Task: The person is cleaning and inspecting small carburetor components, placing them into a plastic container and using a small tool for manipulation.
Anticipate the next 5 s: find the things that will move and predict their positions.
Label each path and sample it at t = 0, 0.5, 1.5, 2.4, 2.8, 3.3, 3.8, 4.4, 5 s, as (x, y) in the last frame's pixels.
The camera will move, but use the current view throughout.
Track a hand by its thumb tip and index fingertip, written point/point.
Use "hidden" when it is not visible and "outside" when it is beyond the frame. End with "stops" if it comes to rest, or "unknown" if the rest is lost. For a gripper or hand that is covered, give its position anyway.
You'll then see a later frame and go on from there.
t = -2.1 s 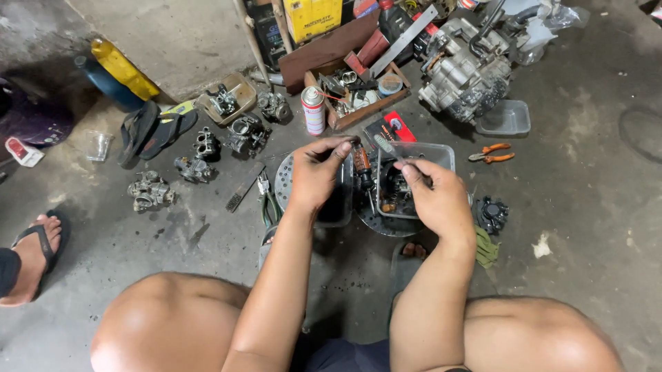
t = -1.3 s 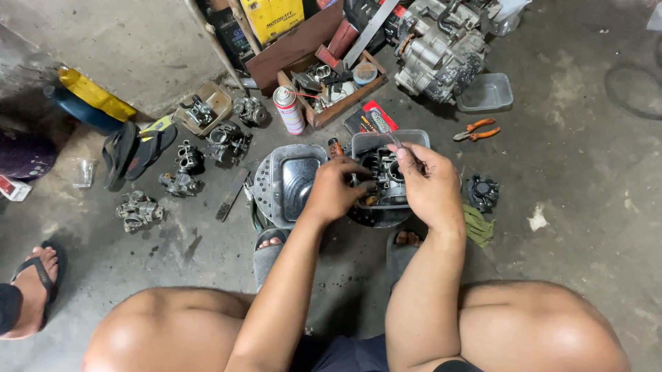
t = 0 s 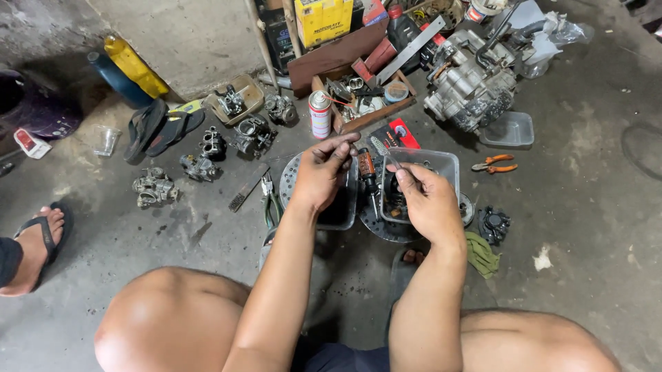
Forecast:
small cleaning brush: (397, 166) (387, 168) (388, 171) (386, 166) (405, 160) (419, 160) (414, 160) (411, 157) (399, 170)
small metal carburetor screw: (350, 145) (353, 147) (346, 141) (374, 165) (359, 147) (386, 158) (384, 159) (373, 153) (367, 154)
left hand: (348, 145)/(355, 136) (358, 149)/(356, 144) (344, 141)/(354, 143) (373, 159)/(375, 166) (358, 139)/(378, 149) (388, 165)/(382, 147) (387, 169)/(386, 154) (376, 156)/(378, 149) (374, 159)/(373, 152)
right hand: (400, 174)/(393, 168) (390, 177)/(384, 171) (391, 180)/(386, 177) (374, 176)/(379, 159) (385, 162)/(384, 154) (392, 163)/(391, 155) (388, 166)/(387, 165) (402, 162)/(391, 158) (400, 169)/(399, 173)

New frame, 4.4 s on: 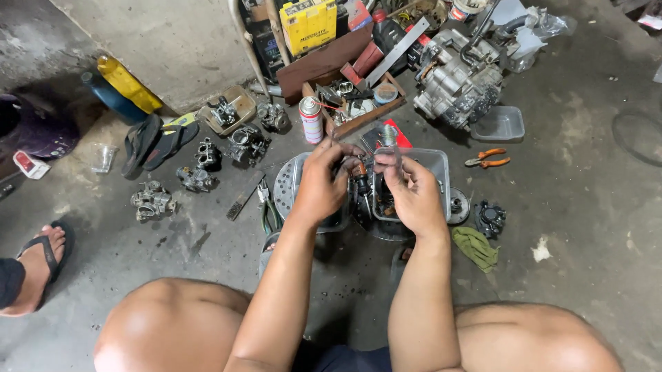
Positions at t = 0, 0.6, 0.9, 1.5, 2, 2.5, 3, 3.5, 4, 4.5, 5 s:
small cleaning brush: (395, 160) (385, 173) (395, 171) (397, 173) (424, 160) (415, 161) (386, 172) (399, 170) (393, 173) (418, 164) (427, 163)
small metal carburetor screw: (358, 158) (352, 160) (357, 158) (363, 158) (342, 154) (325, 150) (358, 160) (352, 153) (359, 152) (368, 157) hidden
left hand: (361, 160)/(362, 154) (359, 164)/(358, 158) (359, 161)/(353, 156) (366, 162)/(361, 158) (322, 137)/(319, 136) (324, 141)/(334, 144) (360, 157)/(362, 133) (353, 158)/(356, 123) (352, 157)/(360, 127) (363, 161)/(373, 155) (393, 208)/(396, 202)
right hand: (386, 165)/(377, 161) (385, 173)/(386, 176) (396, 171)/(394, 178) (400, 173)/(401, 178) (428, 160)/(418, 165) (418, 162)/(407, 167) (389, 174)/(387, 186) (403, 169)/(393, 181) (397, 173)/(390, 185) (421, 164)/(415, 174) (429, 164)/(422, 174)

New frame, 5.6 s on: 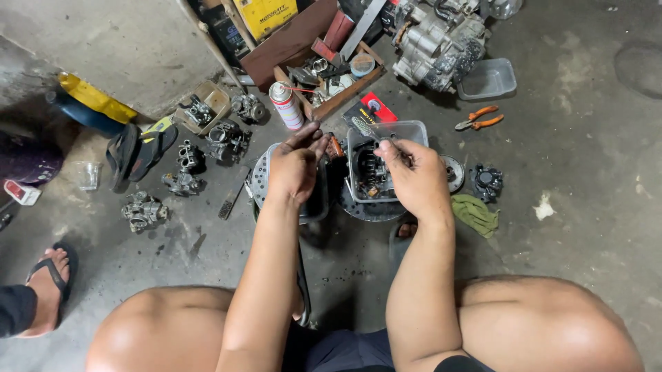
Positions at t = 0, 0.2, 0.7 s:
small cleaning brush: (383, 144) (366, 143) (312, 161)
left hand: (314, 158)/(316, 124) (308, 152)/(305, 119) (255, 131)/(293, 119)
right hand: (384, 144)/(380, 154) (364, 147)/(364, 154) (314, 173)/(313, 162)

